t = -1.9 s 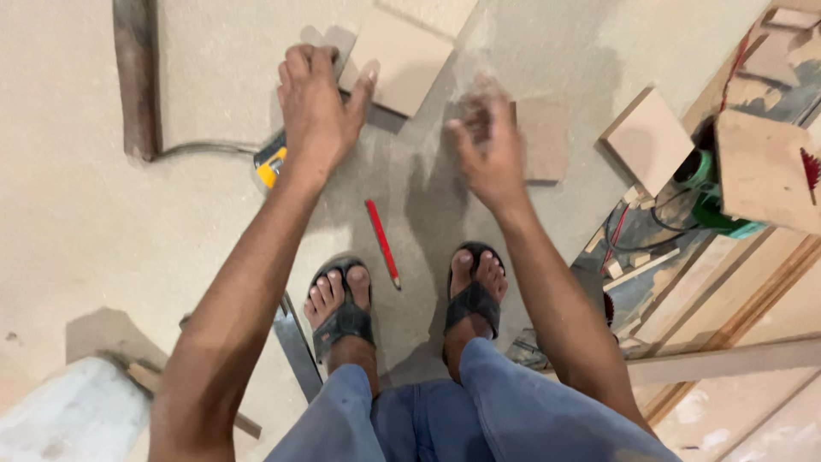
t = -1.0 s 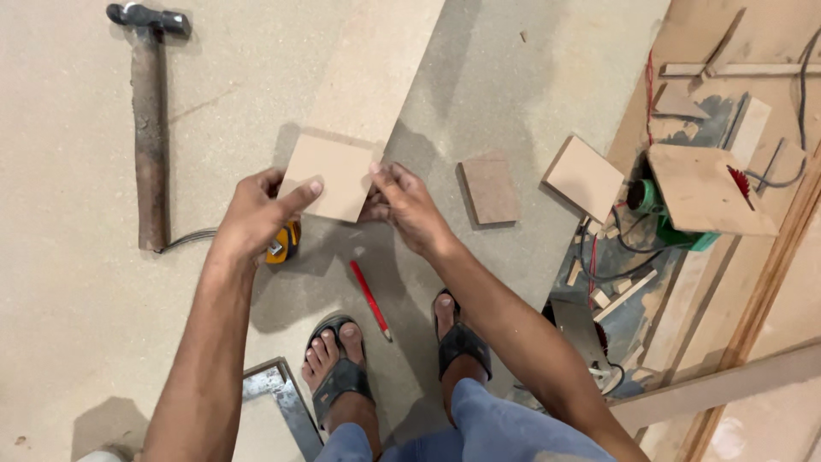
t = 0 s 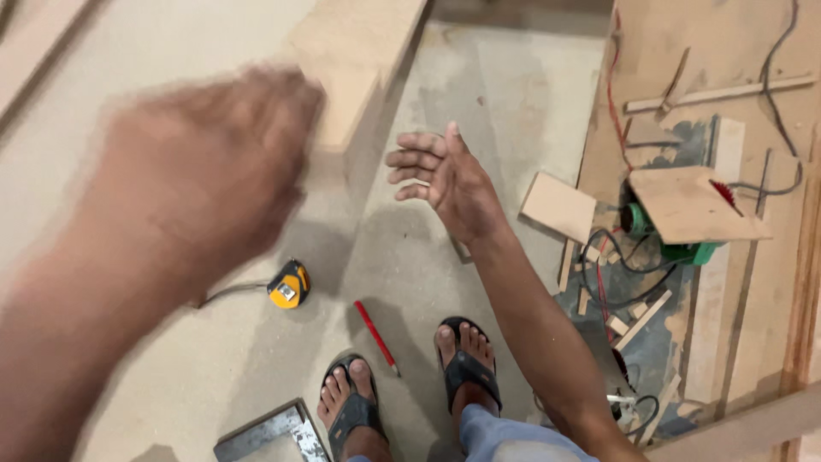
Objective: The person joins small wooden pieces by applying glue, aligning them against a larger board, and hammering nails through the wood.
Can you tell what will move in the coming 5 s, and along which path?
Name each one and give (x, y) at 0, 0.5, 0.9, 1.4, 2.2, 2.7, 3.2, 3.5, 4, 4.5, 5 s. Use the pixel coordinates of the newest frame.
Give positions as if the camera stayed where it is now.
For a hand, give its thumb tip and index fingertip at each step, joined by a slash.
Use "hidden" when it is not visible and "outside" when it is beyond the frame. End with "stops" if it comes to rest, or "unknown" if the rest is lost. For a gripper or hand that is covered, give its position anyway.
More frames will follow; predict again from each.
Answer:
long L-shaped wooden board: (359, 26) outside outside outside (220, 147) (204, 179) (248, 157) (234, 120) (189, 159) (237, 109) (122, 101)
square wooden block: (336, 109) hidden hidden hidden (80, 319) (86, 322) (128, 346) (202, 333) (243, 219) (253, 213) (261, 207)
left hand: (290, 171)/(293, 89) outside outside outside (83, 361)/(51, 359) (76, 370)/(40, 363) (119, 378)/(71, 380) (175, 399)/(178, 376) (213, 426)/(185, 392) (480, 191)/(488, 179) (243, 311)/(219, 303)
right hand: (460, 128)/(402, 143) (475, 184)/(477, 180) (476, 210)/(490, 191) (267, 4)/outside (192, 231)/(172, 185) (209, 225)/(202, 181) (254, 205)/(241, 175) (269, 182)/(256, 156) (261, 177)/(207, 133) (431, 216)/(455, 134) (229, 240)/(274, 109)

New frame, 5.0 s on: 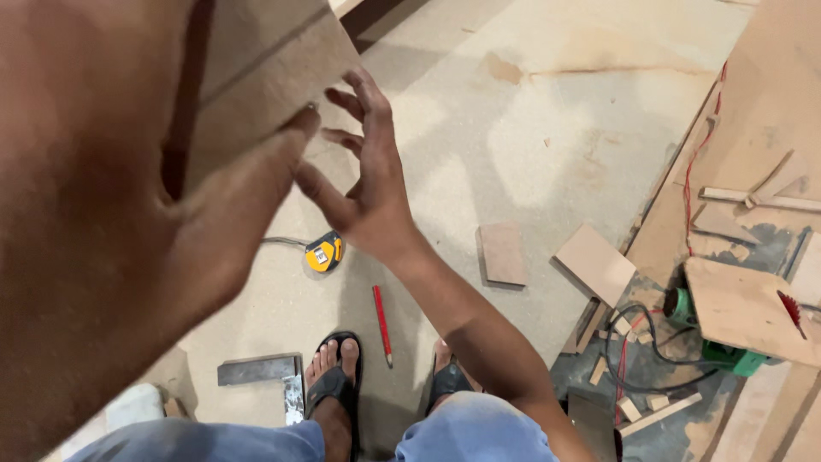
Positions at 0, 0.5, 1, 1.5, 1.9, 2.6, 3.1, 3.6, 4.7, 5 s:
long L-shaped wooden board: (263, 32) (274, 60) (427, 114) (501, 96) (469, 96) (448, 111) (458, 106) (435, 81) (448, 123) (436, 137)
square wooden block: (324, 143) (331, 144) (579, 215) (641, 239) (582, 206) (566, 198) (567, 200) (570, 204) (532, 221) (495, 238)
pale wooden offcut block: (595, 264) (595, 264) (595, 264) (595, 264) (595, 264) (572, 277) (580, 281) stops
left hand: (287, 202)/(274, 187) (378, 243)/(373, 221) (664, 275)/(672, 244) (536, 240)/(595, 157) (498, 206)/(542, 146) (494, 207)/(532, 149) (534, 230)/(556, 165) (519, 208)/(554, 137) (436, 100)/(392, 110) (421, 93)/(423, 107)
right hand: (293, 169)/(358, 78) (284, 213)/(344, 96) (487, 290)/(592, 222) (609, 262)/(704, 225) (568, 228)/(633, 192) (563, 270)/(592, 245) (557, 228)/(609, 210) (591, 213)/(583, 213) (529, 243)/(549, 208) (501, 263)/(525, 214)

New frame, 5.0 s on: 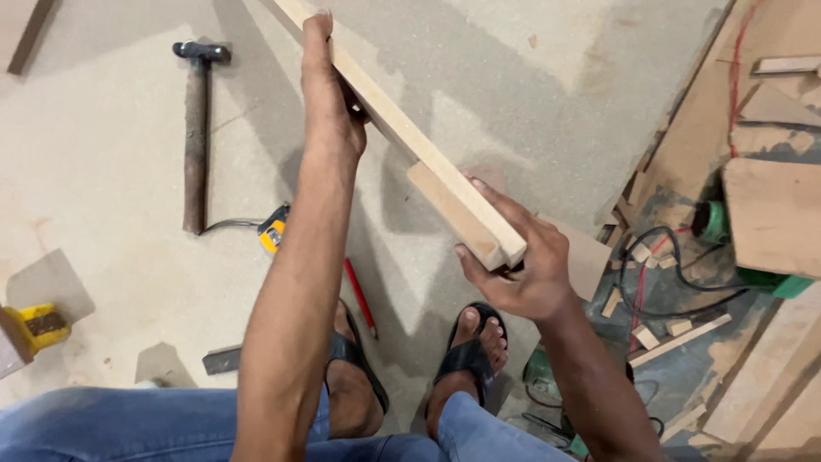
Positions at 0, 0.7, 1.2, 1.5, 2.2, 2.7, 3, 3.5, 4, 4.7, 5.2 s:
long L-shaped wooden board: (359, 83) (388, 63) (365, 19) (357, 19) (401, 41) (415, 50) stops
square wooden block: (453, 214) (496, 182) (552, 162) (556, 146) (577, 101) (577, 128) stops
left hand: (322, 20)/(351, 30) outside (443, 6)/(354, 44) (462, 15)/(374, 41) (544, 144)/(571, 90) (550, 136)/(568, 106) stops
right hand: (461, 248)/(483, 185) (496, 220)/(525, 159) (561, 180)/(562, 149) (571, 157)/(565, 139) (575, 152)/(604, 117) (583, 157)/(598, 146) stops

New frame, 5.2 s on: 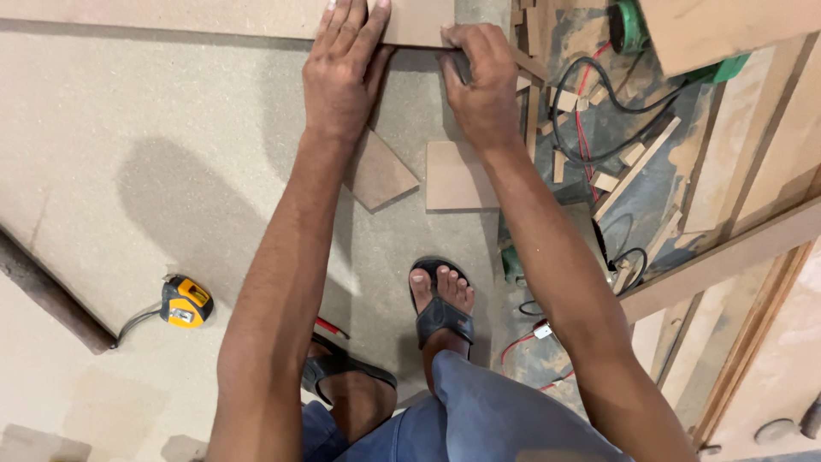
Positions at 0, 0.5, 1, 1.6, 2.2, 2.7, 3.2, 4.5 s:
square wooden block: (413, 21) outside outside outside (393, 1) (393, 1) (172, 140) (161, 171)
left hand: (393, 44)/(385, 1) (392, 49)/(383, 3) (389, 53)/(383, 7) (389, 51)/(386, 7) (437, 120)/(430, 70) (449, 168)/(508, 205) outside outside
right hand: (442, 55)/(448, 36) (439, 43)/(460, 10) outside (445, 64)/(459, 33) outside outside (204, 160)/(125, 71) unknown

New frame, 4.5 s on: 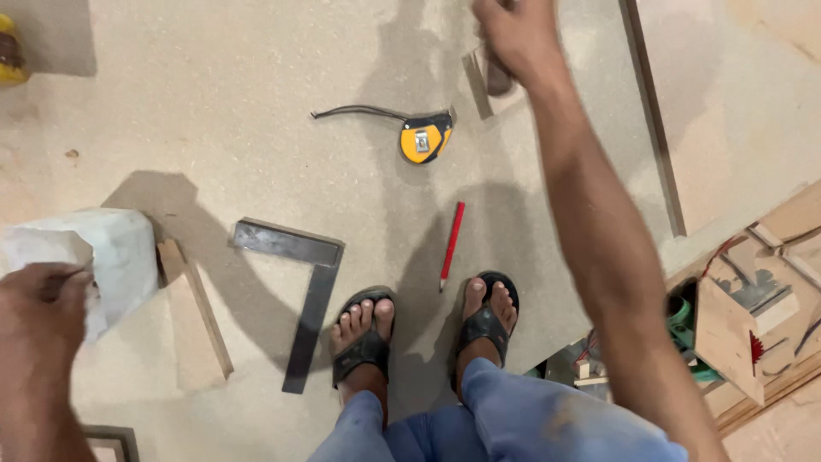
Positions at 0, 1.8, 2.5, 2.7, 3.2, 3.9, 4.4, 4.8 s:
wooden-handled hammer: hidden (572, 51) (596, 69) (593, 77) (575, 93) (580, 92) (594, 76) (578, 80)
bunch of steel nails: (87, 276) (399, 31) stops
steel nail: hidden hidden hidden (467, 20) (492, 25) (526, 32) stops
left hand: (83, 277)/(77, 278) (354, 8)/(341, 15) (398, 44)/(406, 27) (457, 27)/(466, 16) (520, 24)/(514, 22) (522, 37)/(519, 28) stops

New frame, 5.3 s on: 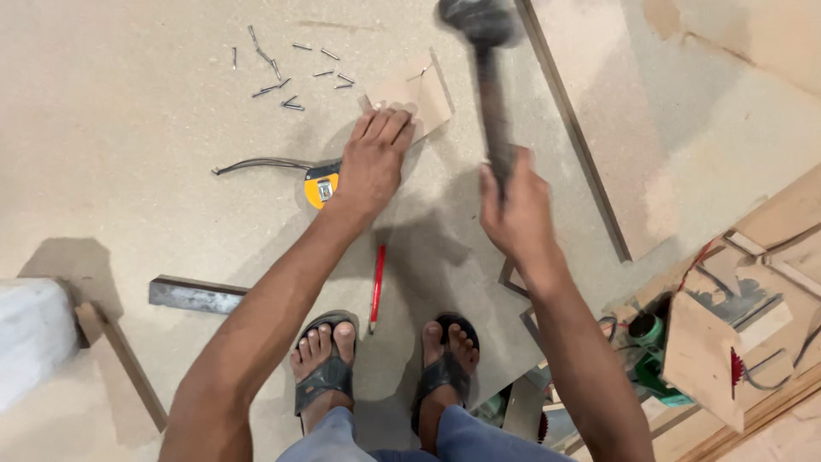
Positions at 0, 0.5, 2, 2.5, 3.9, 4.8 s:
wooden-handled hammer: (493, 109) (474, 127) (488, 113) (487, 119) (487, 131) (476, 149)
steel nail: hidden hidden hidden (251, 98) hidden (381, 97)
left hand: (401, 148)/(411, 122) (398, 154)/(409, 122) (230, 74)/(233, 89) (260, 95)/(252, 91) (374, 93)/(365, 101) (409, 120)/(363, 61)
right hand: (481, 170)/(494, 162) (479, 169)/(489, 168) (472, 128)/(473, 140) (471, 127)/(475, 139) (472, 129)/(474, 138) (462, 194)/(478, 180)

